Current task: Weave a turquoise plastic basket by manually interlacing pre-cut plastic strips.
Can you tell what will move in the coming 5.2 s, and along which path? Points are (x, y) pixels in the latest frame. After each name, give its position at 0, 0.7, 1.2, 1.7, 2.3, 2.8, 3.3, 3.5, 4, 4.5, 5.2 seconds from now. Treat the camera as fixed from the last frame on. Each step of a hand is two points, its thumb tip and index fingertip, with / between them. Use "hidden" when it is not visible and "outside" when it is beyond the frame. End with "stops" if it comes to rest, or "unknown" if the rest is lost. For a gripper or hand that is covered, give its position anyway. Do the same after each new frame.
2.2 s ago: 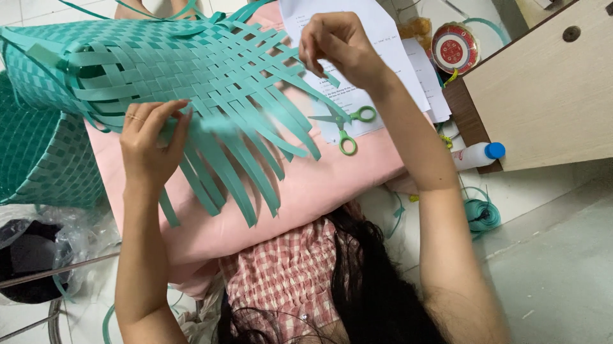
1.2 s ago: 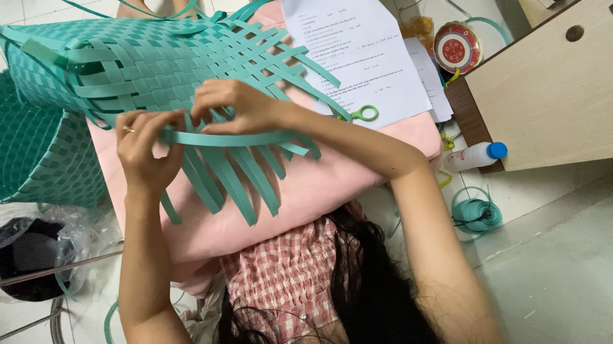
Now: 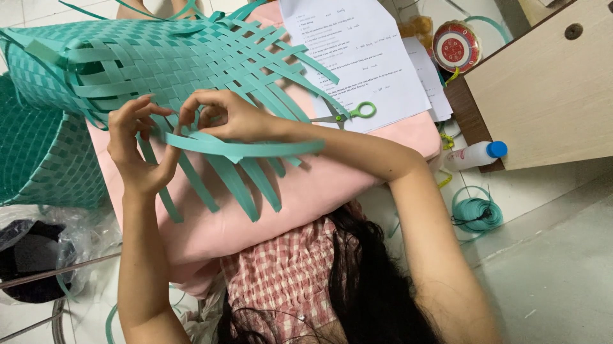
left hand: (174, 127)/(150, 102) (182, 135)/(179, 106) (156, 130)/(177, 128) (202, 118)/(192, 98) (189, 116)/(187, 111) (186, 114)/(179, 110) (191, 118)/(182, 113) (196, 124)/(187, 116) (192, 127)/(204, 106) (207, 113)/(197, 78) (214, 108)/(211, 102)
right hand: (193, 129)/(185, 126) (203, 138)/(185, 119) (204, 110)/(205, 98) (204, 116)/(199, 99) (212, 78)/(210, 65) (204, 139)/(186, 115) (202, 103)/(198, 97) (199, 100)/(206, 107) (233, 122)/(213, 101) (225, 103)/(225, 92) (224, 81)/(224, 83)

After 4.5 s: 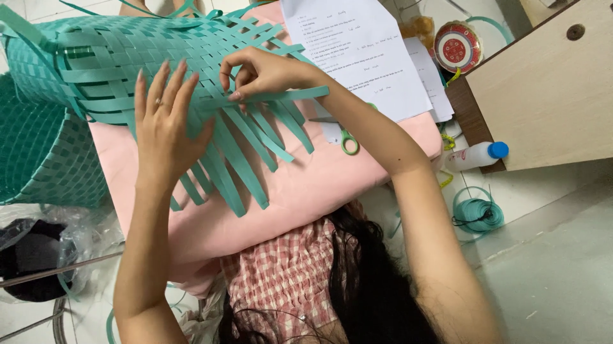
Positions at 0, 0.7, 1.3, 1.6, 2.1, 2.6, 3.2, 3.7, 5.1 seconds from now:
left hand: (209, 111)/(200, 77) (216, 107)/(213, 101) (215, 106)/(205, 97) (215, 114)/(210, 102) (212, 117)/(209, 84) (232, 121)/(220, 107) (220, 106)/(214, 101) (217, 103)/(213, 99) (227, 116)/(238, 89)
right hand: (227, 101)/(227, 91) (226, 80)/(226, 82) (211, 117)/(229, 111) (219, 97)/(222, 96) (230, 115)/(222, 111) (239, 104)/(226, 92) (240, 113)/(219, 96) (245, 111)/(222, 87) (248, 102)/(241, 84)

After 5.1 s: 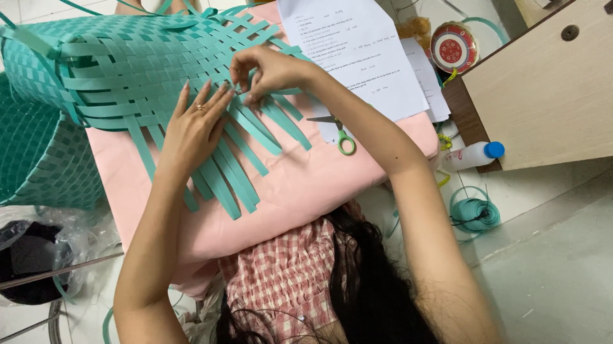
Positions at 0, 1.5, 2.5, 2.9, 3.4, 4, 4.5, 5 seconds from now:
left hand: (223, 116)/(234, 89) (247, 113)/(243, 82) (242, 113)/(234, 103) (243, 112)/(234, 103) (245, 114)/(245, 85) (250, 118)/(248, 92) (255, 123)/(264, 95) (254, 125)/(269, 104)
right hand: (244, 102)/(237, 85) (245, 88)/(247, 73) (263, 101)/(254, 96) (246, 97)/(250, 94) (245, 76)/(248, 87) (255, 79)/(253, 78) (298, 84)/(268, 76) (273, 86)/(265, 77)

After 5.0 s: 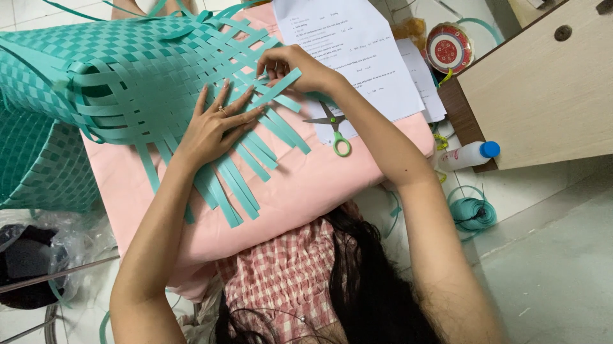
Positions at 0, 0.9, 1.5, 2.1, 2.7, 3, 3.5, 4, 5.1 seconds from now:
left hand: (250, 126)/(264, 105) (251, 127)/(260, 100) (257, 109)/(251, 91) (270, 104)/(241, 61) (267, 106)/(259, 68) (268, 105)/(239, 61) (269, 106)/(233, 59) (268, 105)/(234, 58) (267, 104)/(251, 70)
right hand: (268, 87)/(260, 78) (269, 73)/(268, 70) (270, 70)/(270, 62) (265, 73)/(274, 64) (266, 67)/(276, 61) (267, 73)/(277, 62) (269, 55)/(281, 57) (269, 60)/(279, 60) (288, 66)/(276, 58)

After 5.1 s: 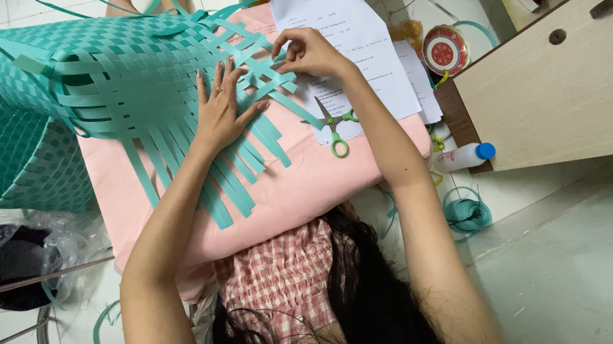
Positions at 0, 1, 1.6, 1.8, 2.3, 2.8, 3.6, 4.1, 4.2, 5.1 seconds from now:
left hand: (266, 104)/(250, 70) (265, 105)/(266, 80) (265, 105)/(265, 84) (266, 104)/(250, 76) (274, 117)/(284, 89) (276, 119)/(288, 94) (271, 123)/(279, 104) (274, 120)/(268, 75) (273, 121)/(272, 82) (272, 121)/(273, 86)
right hand: (286, 66)/(275, 58) (296, 69)/(279, 72) (274, 73)/(277, 74) (284, 80)/(272, 85) (280, 73)/(273, 64) (263, 62)/(283, 61) (275, 74)/(286, 60) (272, 96)/(283, 62) (271, 93)/(282, 61) (290, 65)/(301, 55)

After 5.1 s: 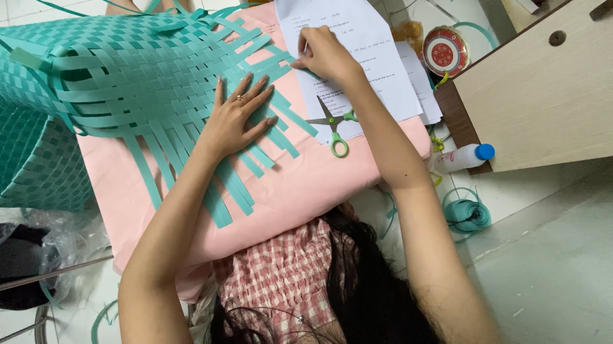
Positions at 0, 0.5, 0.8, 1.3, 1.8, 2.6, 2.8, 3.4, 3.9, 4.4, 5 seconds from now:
left hand: (273, 120)/(274, 85) (273, 120)/(274, 85) (273, 121)/(275, 86) (273, 120)/(273, 87) (271, 119)/(272, 89) (269, 119)/(269, 87) (270, 119)/(269, 89) (271, 144)/(267, 104) (268, 134)/(262, 94) (277, 141)/(280, 103) (292, 151)/(294, 105)
right hand: (291, 65)/(302, 55) (296, 67)/(298, 72) (273, 58)/(287, 59) (270, 55)/(272, 57) (262, 70)/(259, 41) (252, 59)/(254, 25) (252, 69)/(238, 44) (252, 75)/(236, 57) (253, 73)/(236, 55) (270, 68)/(239, 47) (242, 59)/(229, 34)

